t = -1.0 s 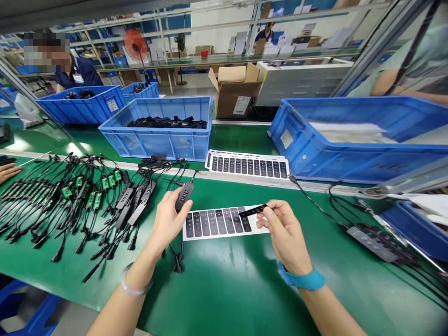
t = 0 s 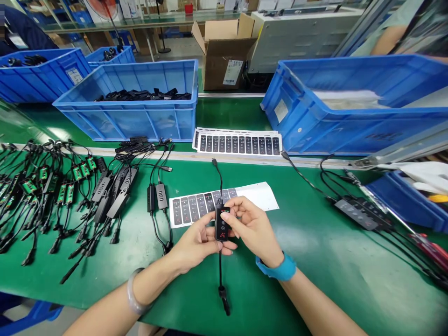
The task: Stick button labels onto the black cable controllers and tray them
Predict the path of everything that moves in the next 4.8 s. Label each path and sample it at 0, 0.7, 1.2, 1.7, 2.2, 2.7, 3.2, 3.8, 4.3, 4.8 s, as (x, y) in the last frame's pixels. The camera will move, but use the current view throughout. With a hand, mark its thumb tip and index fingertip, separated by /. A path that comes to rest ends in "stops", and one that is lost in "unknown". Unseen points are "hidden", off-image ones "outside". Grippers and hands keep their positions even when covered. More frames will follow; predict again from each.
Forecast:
left hand: (232, 245)/(229, 216) (233, 242)/(229, 215) (234, 242)/(229, 218) (229, 227)/(230, 233) (226, 226)/(226, 235) (236, 250)/(235, 223) (231, 238)/(235, 236) (229, 240)/(229, 253) (230, 239)/(228, 255) (229, 239)/(234, 240)
right hand: (221, 213)/(225, 210) (220, 214)/(223, 209) (218, 217)/(224, 197) (224, 209)/(216, 209) (219, 218)/(213, 203) (225, 209)/(217, 196) (223, 223)/(223, 195) (223, 220)/(224, 203) (225, 217)/(227, 207) (239, 208)/(226, 209)

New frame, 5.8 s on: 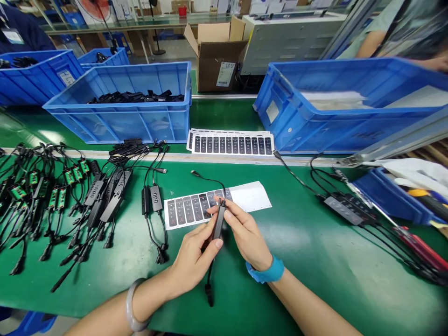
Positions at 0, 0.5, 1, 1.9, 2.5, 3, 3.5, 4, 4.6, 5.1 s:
black cable controller: (219, 223) (342, 192) (334, 209) stops
black cable controller: (156, 198) (156, 198) (156, 198) (192, 208) (211, 222) stops
black button label: (227, 195) (227, 195) (239, 206) (217, 210) (210, 222) stops
left hand: (219, 239)/(222, 215) (212, 236)/(216, 217) (212, 233)/(215, 216) (204, 215)/(204, 207) (222, 243)/(220, 215) (221, 242)/(220, 215) (224, 240)/(222, 213) (224, 240)/(223, 213) (226, 246)/(224, 227) (219, 229)/(221, 229)
right hand: (222, 210)/(213, 198) (310, 194)/(303, 188) (249, 190)/(249, 192) (230, 199)/(233, 197) (212, 212)/(215, 207) (211, 213)/(215, 208) (211, 213)/(214, 208) (211, 212)/(214, 208) (202, 231)/(207, 198) (217, 207)/(207, 203)

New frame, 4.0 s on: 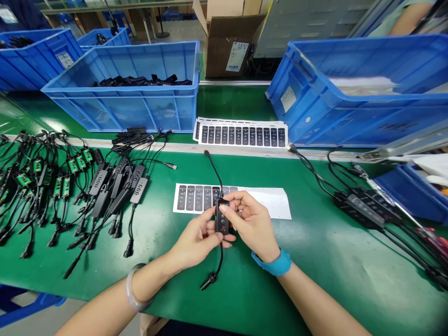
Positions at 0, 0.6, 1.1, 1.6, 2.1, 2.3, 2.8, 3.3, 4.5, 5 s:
white backing sheet of button labels: (232, 201) (232, 201) (232, 201) (232, 201) (232, 201) (232, 201) (232, 201) (232, 201) (219, 201) (220, 187)
black cable controller: (221, 217) (224, 214) (221, 215) (218, 215) (222, 221) (223, 221) (236, 220) (225, 214) (341, 199) (341, 199)
black button label: (223, 217) (224, 214) (222, 215) (219, 217) (224, 217) (227, 218) (233, 219) hidden hidden hidden
black button label: hidden hidden hidden hidden hidden hidden hidden hidden (232, 200) (237, 191)
left hand: (234, 235)/(232, 206) (237, 241)/(233, 221) (230, 223)/(230, 223) (226, 229)/(229, 217) (220, 234)/(212, 240) (225, 236)/(215, 241) (225, 224)/(237, 250) (217, 207)/(220, 235) (201, 214)/(207, 204) (146, 188)/(145, 187)
right hand: (221, 206)/(223, 201) (210, 225)/(216, 191) (228, 200)/(216, 196) (226, 202)/(217, 191) (222, 205)/(214, 196) (223, 205)/(214, 195) (223, 200)/(208, 195) (217, 186)/(214, 222) (238, 185)/(238, 189) (251, 187)/(250, 186)

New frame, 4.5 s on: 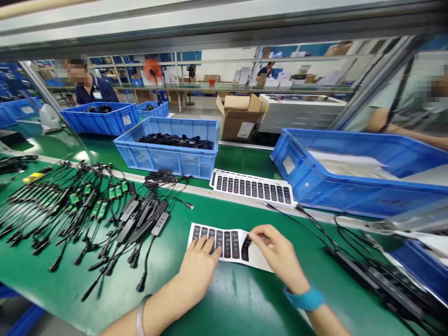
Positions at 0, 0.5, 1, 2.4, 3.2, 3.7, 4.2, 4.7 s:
white backing sheet of button labels: (232, 246) (235, 232) stops
black cable controller: (160, 223) (159, 217) (227, 249) (238, 261) (237, 262) (237, 261) (239, 263) (242, 258)
black button label: (246, 247) (250, 238) (243, 257) (239, 263) (238, 264) (237, 264) (238, 266) (235, 259)
left hand: (214, 257)/(220, 249) (169, 221)/(167, 220) (236, 268)/(228, 246) (245, 278)/(239, 258) (246, 279)/(239, 259) (246, 279)/(239, 259) (241, 282)/(244, 260) (241, 270)/(244, 274)
right hand: (251, 233)/(251, 237) (263, 237)/(262, 236) (247, 243)/(249, 243) (239, 250)/(240, 248) (238, 250)/(240, 249) (238, 250)/(247, 243) (238, 250)/(236, 238) (236, 252)/(231, 238)

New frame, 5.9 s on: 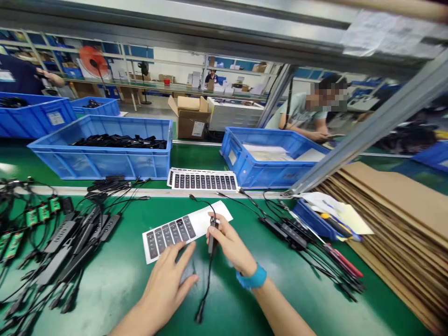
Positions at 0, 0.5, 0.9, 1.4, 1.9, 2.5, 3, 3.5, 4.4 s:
black cable controller: (213, 237) (272, 232) stops
black cable controller: (110, 227) (110, 227) (110, 227) (101, 227) (132, 216) (181, 244) (189, 250) (190, 252) (191, 253)
black button label: (189, 227) (189, 227) (195, 221) (201, 231) (201, 230) (199, 244) (194, 251) stops
left hand: (194, 272)/(197, 244) (184, 261)/(188, 243) (173, 248)/(177, 232) (115, 229)/(113, 227) (130, 218)/(133, 212) (192, 257)/(189, 239) (200, 269)/(201, 248) stops
right hand: (212, 226)/(208, 214) (208, 219)/(201, 217) (203, 218)/(204, 220) (211, 225)/(210, 227) (210, 227)/(210, 225) (202, 233)/(204, 231) (192, 243)/(196, 238) stops

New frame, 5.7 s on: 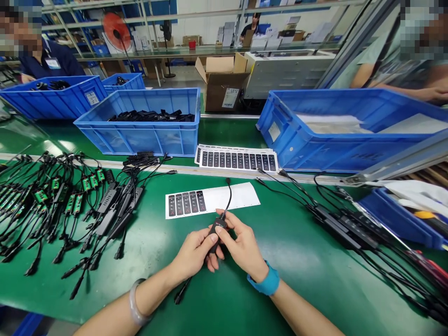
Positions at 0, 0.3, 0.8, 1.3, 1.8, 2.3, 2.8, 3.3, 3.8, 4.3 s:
black cable controller: (216, 233) (279, 224) (312, 219) stops
black cable controller: (136, 198) (136, 198) (136, 198) (136, 198) (136, 198) (146, 189) (217, 226) (222, 234) stops
black button label: (201, 201) (201, 201) (201, 201) (202, 204) (211, 204) (225, 214) (227, 228) (223, 230) stops
left hand: (221, 232)/(221, 250) (204, 229)/(203, 213) (195, 223)/(200, 210) (195, 223)/(201, 210) (170, 210)/(174, 200) (145, 197)/(146, 192) (221, 241)/(221, 218) (228, 251)/(225, 228) (229, 253)/(225, 230) (229, 248)/(224, 230)
right hand: (216, 225)/(212, 210) (274, 212)/(272, 206) (204, 203)/(207, 185) (204, 200)/(206, 192) (232, 197)/(232, 197) (237, 209)/(239, 207) (232, 217)/(236, 214) (225, 222)/(228, 218) (222, 224)/(225, 219) (222, 225)/(225, 220)

